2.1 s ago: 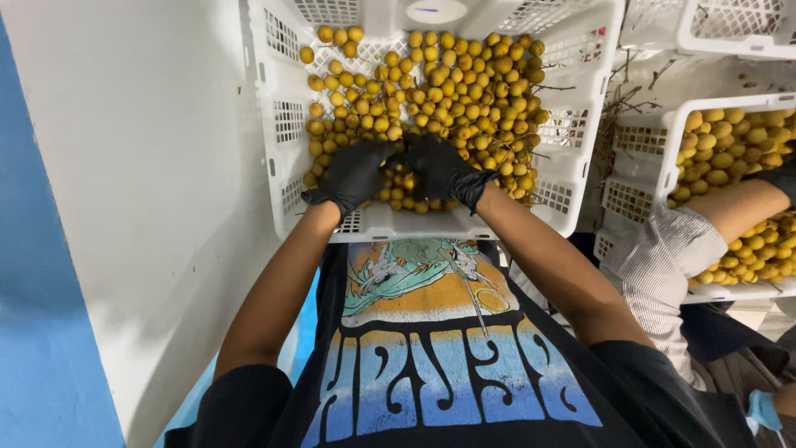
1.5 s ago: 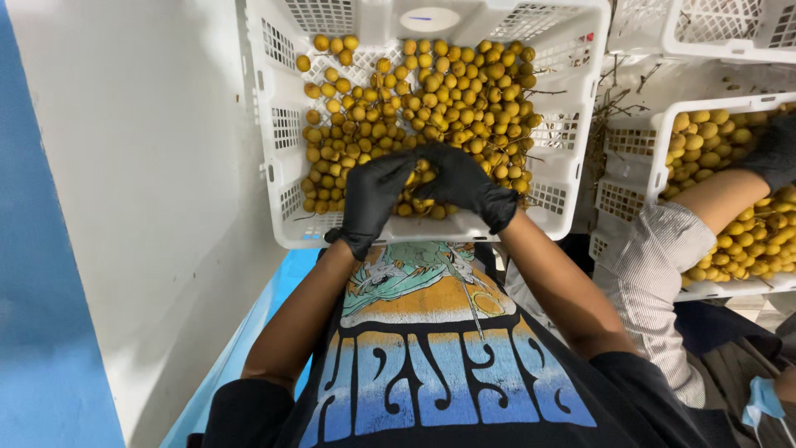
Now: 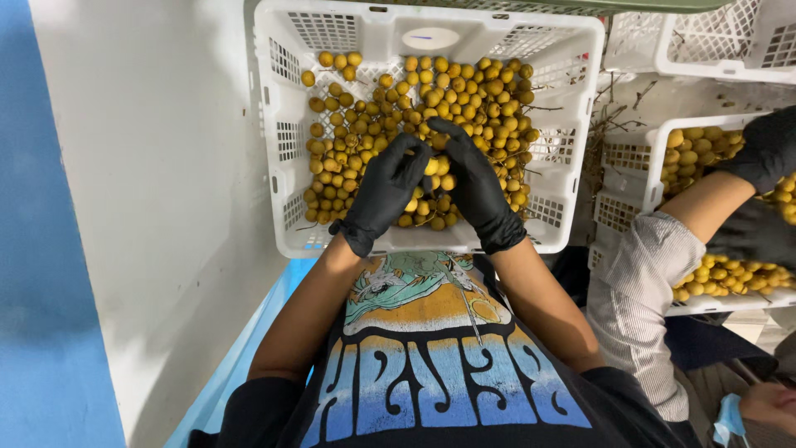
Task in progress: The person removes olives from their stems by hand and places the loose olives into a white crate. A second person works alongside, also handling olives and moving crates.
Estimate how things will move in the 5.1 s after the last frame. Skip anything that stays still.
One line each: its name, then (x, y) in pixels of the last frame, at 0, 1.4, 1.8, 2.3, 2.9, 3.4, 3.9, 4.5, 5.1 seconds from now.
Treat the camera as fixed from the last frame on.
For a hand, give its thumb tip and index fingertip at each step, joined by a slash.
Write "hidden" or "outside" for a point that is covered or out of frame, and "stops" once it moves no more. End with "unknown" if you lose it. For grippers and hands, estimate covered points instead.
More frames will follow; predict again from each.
small bunch of yellow olives on a stem: (437, 171) (408, 181) (393, 150) (415, 137) (404, 139) (409, 136) (447, 106) hidden hidden
small metal clipper: hidden (421, 105) (382, 127) (404, 126) hidden hidden (363, 122) (486, 113) (425, 109)
left hand: (428, 160)/(427, 154) (414, 138)/(417, 123) (371, 128)/(381, 106) (396, 126)/(397, 115) (377, 122)/(391, 109) (391, 128)/(398, 115) (352, 130)/(353, 115) (484, 130)/(491, 105) (436, 116)/(438, 108)
right hand: (442, 157)/(428, 135) outside (408, 155)/(402, 121) (409, 152)/(417, 126) (402, 154)/(400, 124) (408, 155)/(408, 122) (438, 123)/(452, 93) (526, 127)/(522, 114) (472, 133)/(471, 115)

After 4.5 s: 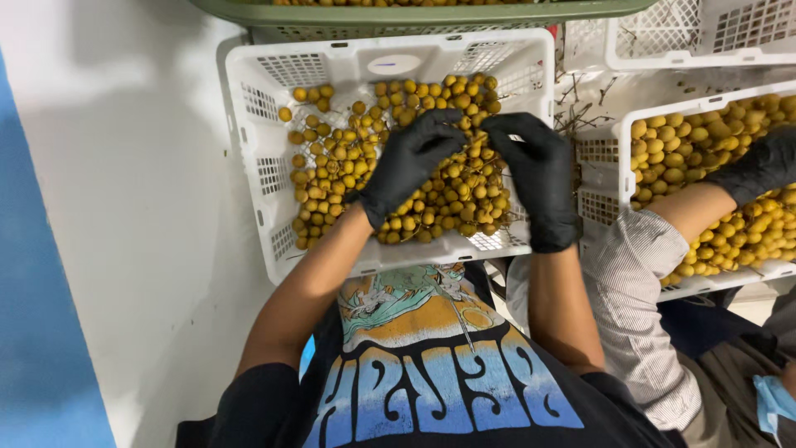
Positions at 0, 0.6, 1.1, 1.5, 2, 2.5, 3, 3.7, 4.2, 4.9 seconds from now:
small metal clipper: (453, 127) (398, 130) (398, 167) (389, 183) (379, 196) (405, 171) hidden hidden hidden hidden
handful of loose yellow olives: hidden hidden hidden hidden hidden hidden (420, 105) (415, 99) (418, 93) (438, 136)
left hand: (453, 143)/(456, 118) (408, 135)/(409, 127) (403, 173)/(406, 159) (399, 188)/(398, 181) (401, 199)/(402, 191) (408, 193)/(414, 177) (448, 134)/(441, 94) (403, 89)/(392, 68) (414, 89)/(405, 67) (388, 120)/(423, 94)
right hand: (491, 136)/(486, 124) (445, 146)/(442, 130) (409, 167)/(399, 148) (405, 170)/(403, 162) (425, 143)/(425, 141) unknown

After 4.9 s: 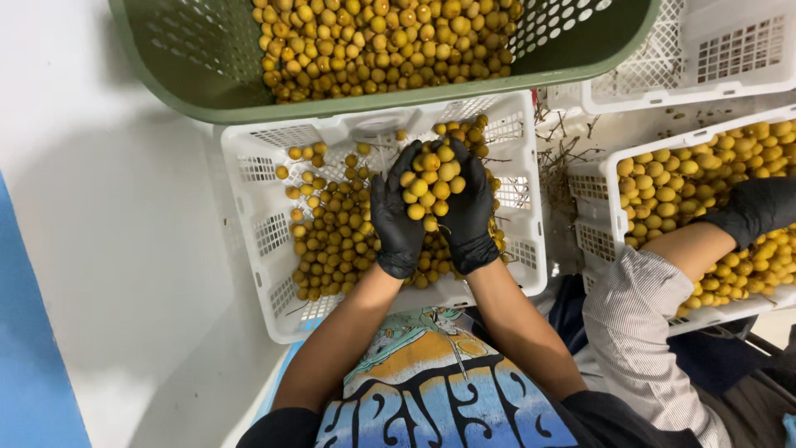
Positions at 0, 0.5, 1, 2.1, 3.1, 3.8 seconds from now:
small metal clipper: hidden hidden hidden hidden (359, 201) (486, 221)
handful of loose yellow olives: (430, 183) (437, 140) (415, 32) hidden hidden hidden
left hand: (378, 174)/(412, 146) (398, 139)/(413, 99) (320, 56)/(324, 20) (397, 217)/(393, 204) (361, 212)/(356, 204) (470, 218)/(465, 177)
right hand: (474, 156)/(449, 136) (483, 123)/(462, 88) (483, 22)/(467, 30) (410, 143)/(415, 125) (384, 213)/(393, 194) (481, 227)/(476, 207)

